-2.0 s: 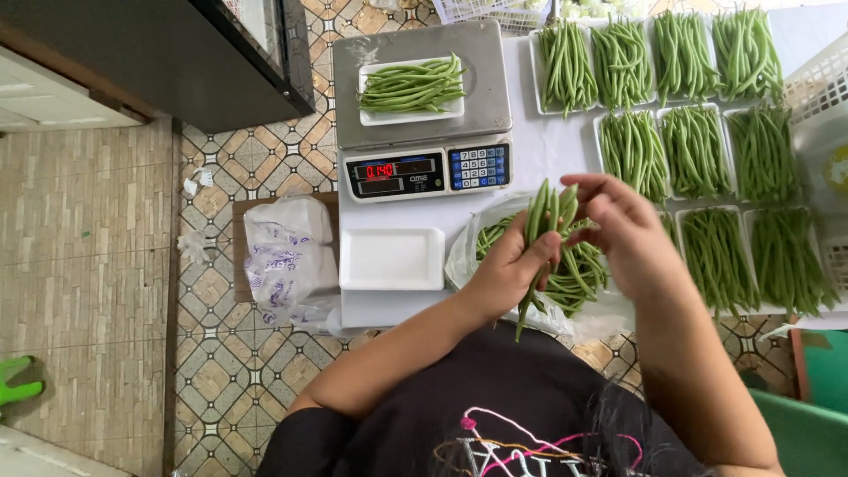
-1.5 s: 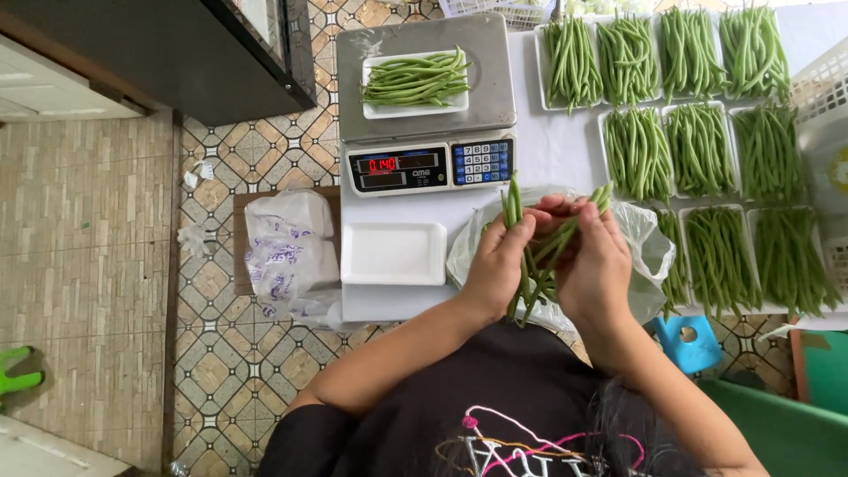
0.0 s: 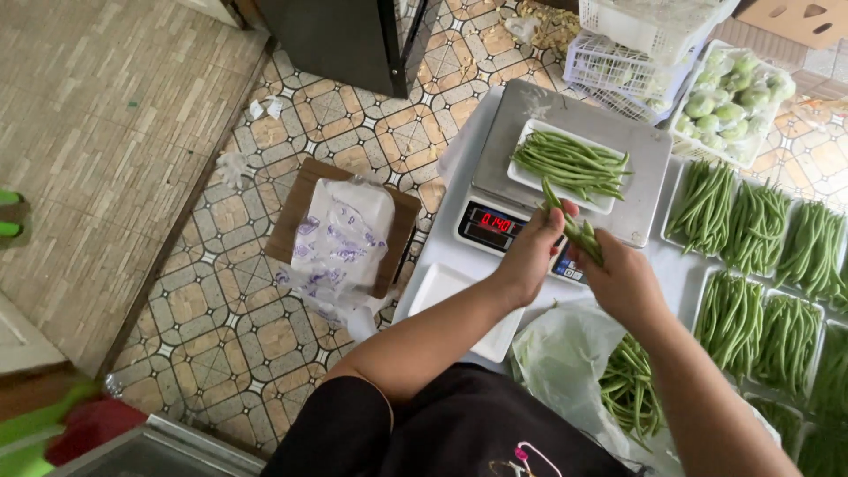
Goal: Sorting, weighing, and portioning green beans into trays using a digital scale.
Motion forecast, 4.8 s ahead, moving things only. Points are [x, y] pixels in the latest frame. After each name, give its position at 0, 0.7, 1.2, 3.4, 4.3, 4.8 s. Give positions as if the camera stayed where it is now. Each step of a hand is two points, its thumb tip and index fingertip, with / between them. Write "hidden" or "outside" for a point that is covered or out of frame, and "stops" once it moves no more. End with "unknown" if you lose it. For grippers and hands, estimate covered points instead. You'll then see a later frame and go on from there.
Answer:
handful of green beans: [571, 227] [570, 154] [560, 156] hidden hidden hidden
few long green beans: hidden hidden hidden [676, 258] [778, 397] [772, 384]
left hand: [556, 209]/[573, 213] [538, 147]/[542, 132] [534, 152]/[532, 149] [649, 277]/[665, 249] [790, 404]/[790, 406] [769, 406]/[772, 407]
right hand: [571, 253]/[584, 248] [582, 172]/[585, 169] [575, 178]/[583, 150] unknown

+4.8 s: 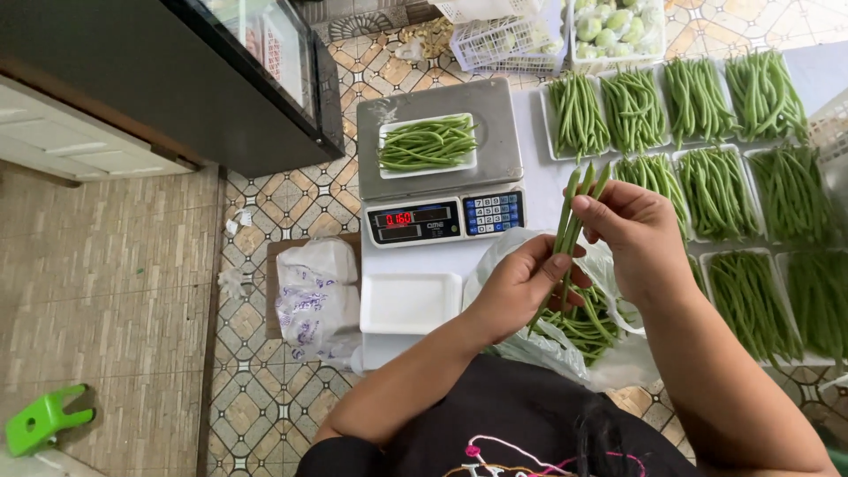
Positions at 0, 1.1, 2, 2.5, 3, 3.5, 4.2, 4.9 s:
few long green beans: [568, 235] [427, 125] hidden hidden hidden hidden hidden hidden
translucent plastic bag of green beans: [563, 307] [563, 307] [563, 307] [563, 307] [584, 305] [580, 312] stops
left hand: [567, 253]/[583, 252] [415, 136]/[412, 128] [430, 156]/[416, 134] [454, 194]/[451, 175] [488, 317]/[508, 290] [477, 329]/[494, 296] [477, 337]/[491, 306] [488, 322]/[499, 280]
right hand: [575, 202]/[577, 200] [445, 126]/[433, 125] [492, 100]/[487, 73] [565, 326]/[549, 318] [573, 322]/[561, 305] [540, 323]/[530, 321] [517, 316]/[516, 286] [557, 317]/[554, 292]

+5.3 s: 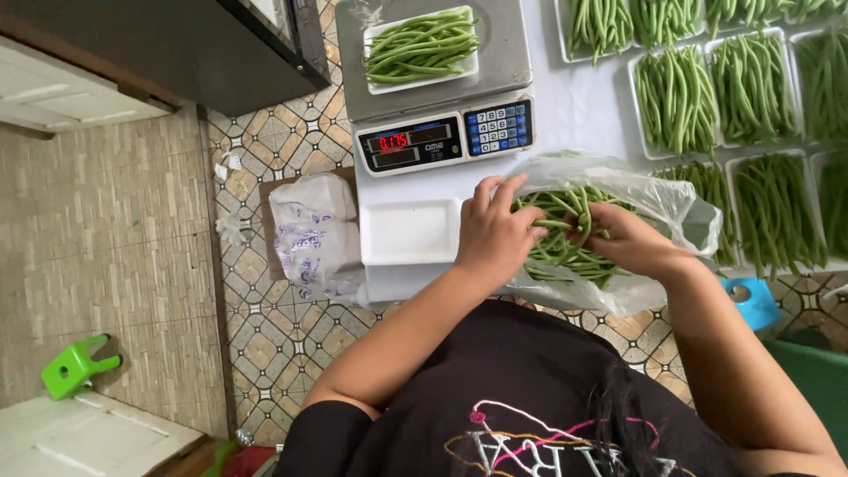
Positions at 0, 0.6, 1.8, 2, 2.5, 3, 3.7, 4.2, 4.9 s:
small bunch of green beans: hidden hidden [576, 215] [578, 219] [568, 215] [532, 238] [516, 195] [518, 190] [472, 152]
left hand: [541, 233]/[536, 215] [575, 253]/[564, 240] [560, 201]/[570, 192] [579, 210]/[588, 206] [557, 188]/[574, 192] [530, 199]/[550, 209] [496, 180]/[524, 177] [506, 161]/[535, 160] [468, 143]/[486, 143]
right hand: [577, 243]/[564, 231] [594, 248]/[580, 225] [570, 249]/[556, 223] [571, 249]/[556, 233] [583, 217]/[575, 205] [657, 256]/[640, 257] [573, 217]/[564, 222] [548, 211]/[540, 218] [477, 184]/[471, 166]

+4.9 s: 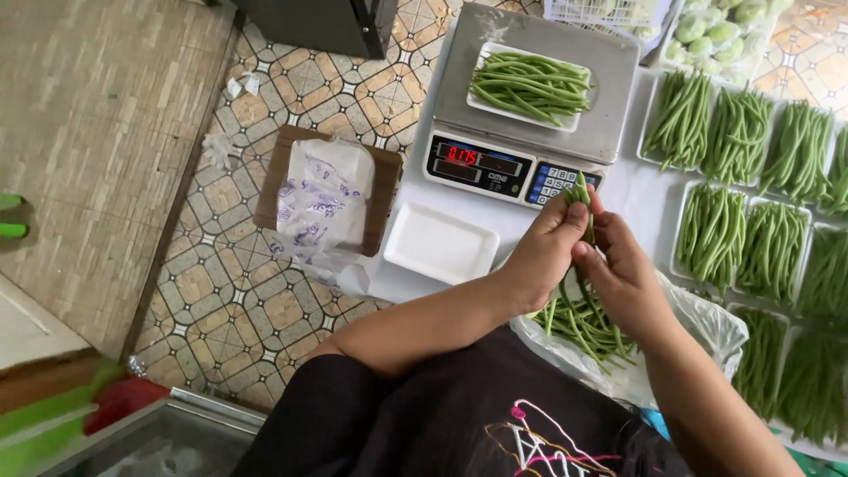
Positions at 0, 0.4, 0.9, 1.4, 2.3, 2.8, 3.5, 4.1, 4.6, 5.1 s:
small bunch of green beans: [582, 215] [591, 173] [590, 147] [536, 167] [559, 164] [536, 168] [530, 169] [525, 140] [511, 97] [520, 68]
left hand: [578, 204]/[595, 211] [574, 184]/[573, 165] [569, 181]/[558, 157] [532, 180]/[537, 192] [522, 154]/[541, 139] [522, 145]/[538, 143] [525, 142]/[536, 137] [523, 136]/[530, 118] [503, 87]/[499, 77] [503, 66]/[500, 55]
right hand: [579, 247]/[577, 227] [566, 186]/[561, 183] [575, 150]/[571, 149] [624, 165]/[650, 125] [558, 168]/[545, 174] [541, 180]/[529, 182] [536, 187]/[527, 188] [531, 174]/[526, 172] [536, 117]/[531, 114] [551, 85]/[548, 74]

